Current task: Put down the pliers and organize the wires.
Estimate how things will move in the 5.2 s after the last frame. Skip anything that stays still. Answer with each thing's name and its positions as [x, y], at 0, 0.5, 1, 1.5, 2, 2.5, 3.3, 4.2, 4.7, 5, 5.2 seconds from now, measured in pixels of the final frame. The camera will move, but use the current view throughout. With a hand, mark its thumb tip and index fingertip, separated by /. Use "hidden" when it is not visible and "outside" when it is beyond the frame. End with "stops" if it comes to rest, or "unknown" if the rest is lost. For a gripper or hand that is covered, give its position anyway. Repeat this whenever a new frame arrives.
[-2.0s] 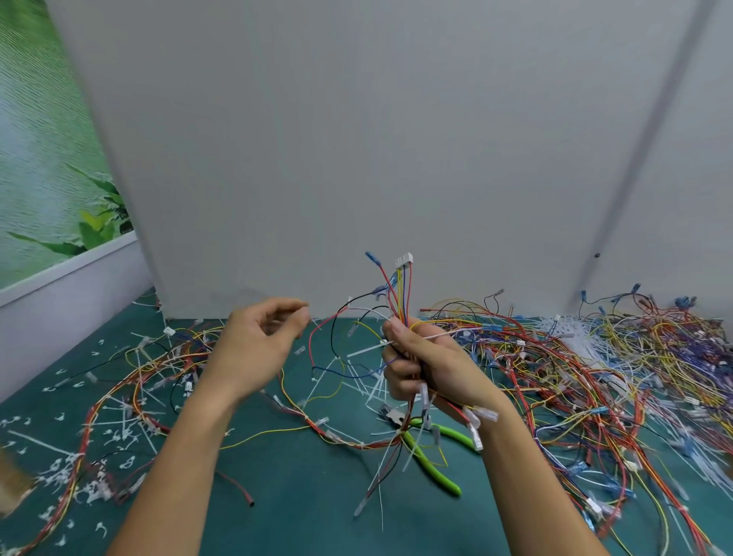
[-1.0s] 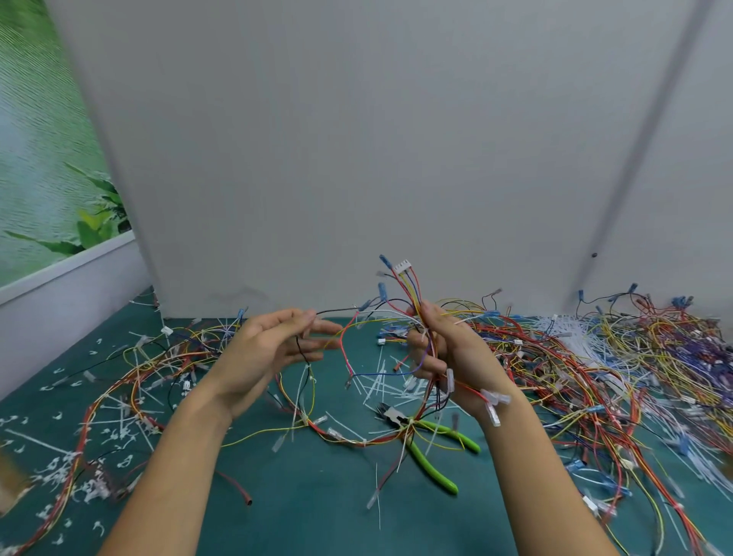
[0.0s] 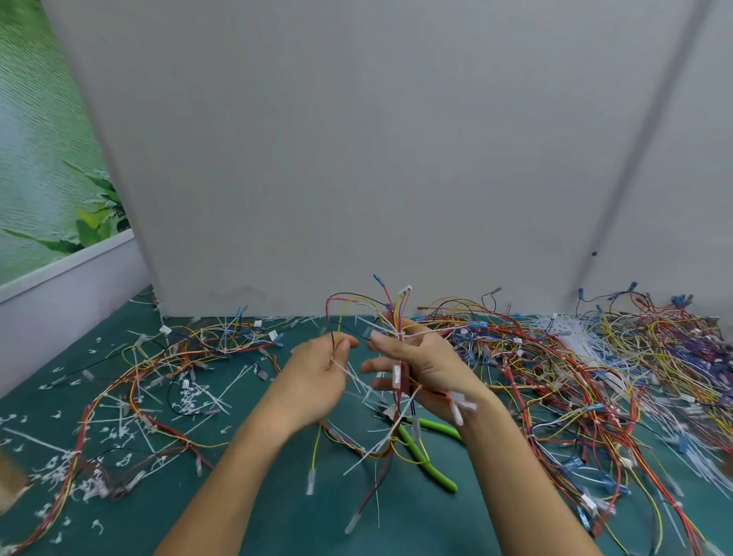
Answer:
multicolored wire harness with cable ties: [395, 424] [391, 429] [403, 432] [405, 430] [421, 415] [413, 380] [410, 320] [397, 327] [400, 353] [402, 370] [403, 381]
left hand: [346, 339]/[357, 346] [349, 364]/[350, 362] [368, 354]/[345, 363] [362, 349]/[347, 355] [314, 306]/[312, 322] [400, 430]/[402, 400] [319, 321]/[327, 306] [293, 279]/[299, 289] unknown
right hand: [363, 339]/[370, 320] [357, 372]/[361, 334] [369, 368]/[364, 338] [373, 359]/[373, 324] [411, 331]/[412, 310] [438, 292]/[433, 287] [474, 278]/[471, 264] [474, 295]/[493, 300] unknown

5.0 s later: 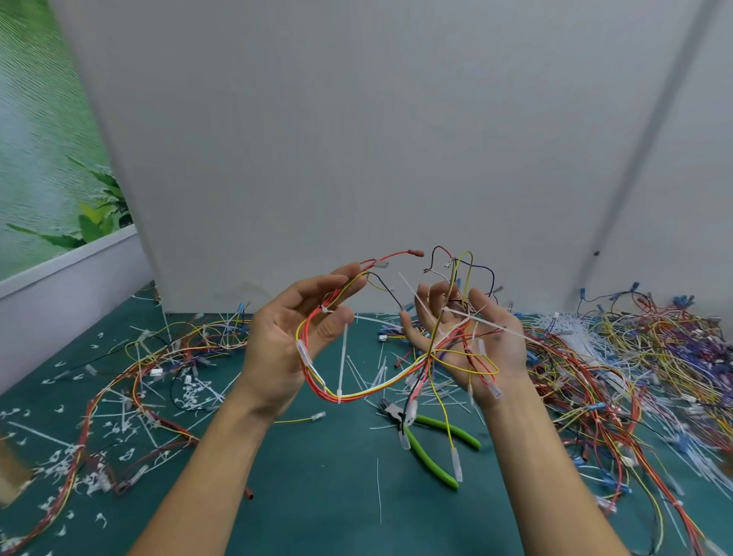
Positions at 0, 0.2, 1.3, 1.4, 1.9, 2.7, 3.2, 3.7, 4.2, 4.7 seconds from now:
multicolored wire harness with cable ties: [405, 367] [406, 378] [370, 398] [370, 396] [356, 362] [357, 397] [350, 432] [352, 437] [352, 437] [303, 439]

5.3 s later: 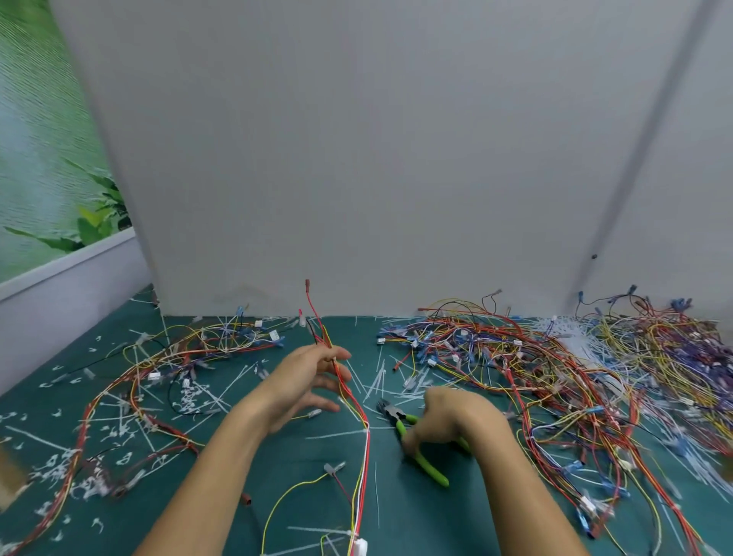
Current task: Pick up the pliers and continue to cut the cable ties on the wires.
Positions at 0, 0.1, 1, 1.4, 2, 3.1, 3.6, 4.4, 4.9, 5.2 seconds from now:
multicolored wire harness with cable ties: [366, 441] [372, 442] [366, 432] [344, 426] [346, 426] [335, 428] [336, 428] [333, 428] [329, 440] [333, 453]
green-handled cutting pliers: [412, 439] [420, 433] [421, 319] [368, 342] [366, 343] [346, 345] [347, 342] [356, 342] [343, 354] [347, 357]
left hand: [332, 350]/[350, 361] [330, 355]/[354, 356] [342, 326]/[356, 331] [316, 301]/[323, 312] [320, 301]/[328, 305] [320, 310]/[320, 312] [319, 308]/[325, 306] [318, 309]/[319, 309] [323, 317]/[325, 319] [330, 321]/[332, 322]
right hand: [400, 446]/[427, 422] [391, 413]/[421, 420] [433, 297]/[395, 319] [371, 392]/[377, 342] [360, 378]/[363, 347] [330, 362]/[336, 366] [337, 362]/[337, 367] [336, 351]/[342, 361] [324, 362]/[329, 377] [330, 371]/[335, 382]

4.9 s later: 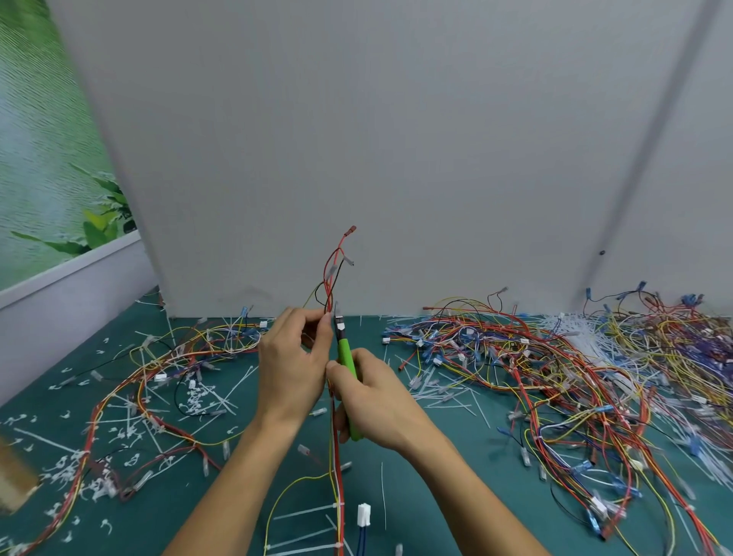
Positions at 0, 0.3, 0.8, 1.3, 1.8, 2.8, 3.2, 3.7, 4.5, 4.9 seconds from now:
multicolored wire harness with cable ties: [334, 441] [339, 454] [339, 453] [341, 435] [346, 429] [324, 444] [357, 435] [369, 434] [375, 430] [374, 429]
green-handled cutting pliers: [346, 355] [350, 359] [350, 358] [383, 341] [371, 349] [371, 345] [383, 322] [379, 319] [403, 319] [416, 317]
left hand: [327, 317]/[329, 319] [334, 321]/[336, 322] [336, 324]/[340, 320] [329, 328]/[337, 322] [317, 318]/[323, 320] [311, 324]/[309, 355] [323, 317]/[338, 336] [354, 326]/[365, 341] [367, 328]/[380, 323] [372, 331]/[385, 325]
right hand: [328, 363]/[334, 377] [334, 371]/[340, 383] [335, 370]/[343, 385] [363, 340]/[363, 351] [354, 347]/[341, 359] [358, 357]/[335, 359] [354, 346]/[354, 324] [351, 335]/[370, 321] [370, 331]/[372, 323] [381, 327]/[390, 318]

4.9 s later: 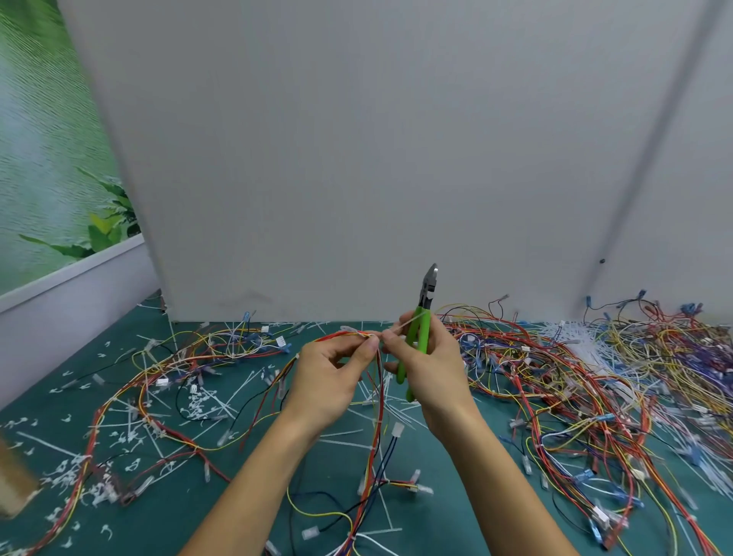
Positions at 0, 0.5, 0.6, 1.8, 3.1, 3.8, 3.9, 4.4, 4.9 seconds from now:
multicolored wire harness with cable ties: [377, 436] [384, 435] [386, 435] [362, 427] [357, 430] stops
green-handled cutting pliers: [419, 323] [415, 321] [415, 320] [408, 335] [388, 352] [384, 356] [384, 356] [380, 359] [377, 357]
left hand: [376, 338]/[389, 332] [370, 337]/[380, 340] [373, 338]/[384, 340] [344, 320]/[347, 323] [339, 316]/[343, 314] [353, 328]/[355, 330] [352, 330]/[356, 333] [346, 331]/[354, 338] [346, 328]/[355, 333]
right hand: [384, 333]/[393, 325] [380, 330]/[386, 324] [380, 331]/[387, 322] [403, 345]/[406, 339] [374, 362]/[376, 361] [361, 367]/[371, 375] [358, 363]/[377, 378] [355, 371]/[376, 382] [358, 358]/[379, 380]

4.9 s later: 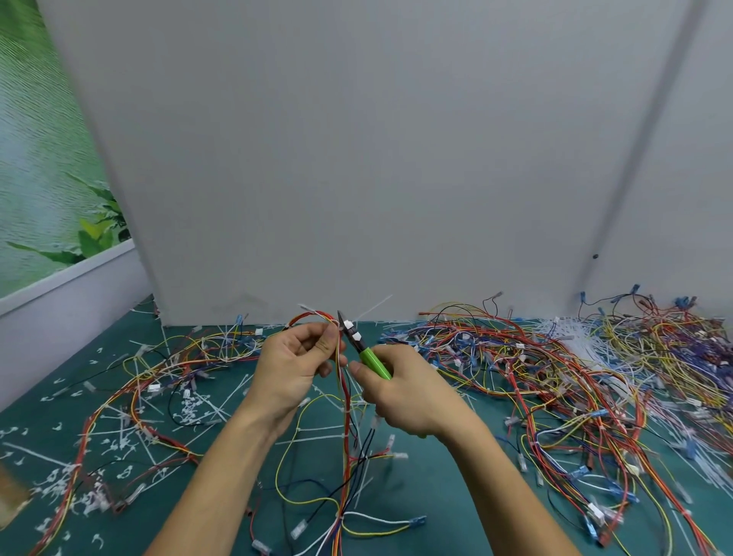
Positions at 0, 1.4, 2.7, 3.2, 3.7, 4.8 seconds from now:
green-handled cutting pliers: [369, 358] [375, 368] [375, 367] [377, 367] [381, 365] [375, 372]
left hand: [336, 329]/[345, 335] [345, 332]/[348, 328] [344, 333]/[349, 332] [345, 334]/[350, 335] stops
right hand: [349, 360]/[371, 382] [346, 360]/[359, 381] [347, 362]/[360, 384] [354, 362]/[363, 385] [358, 360]/[366, 384] [346, 370]/[360, 392]

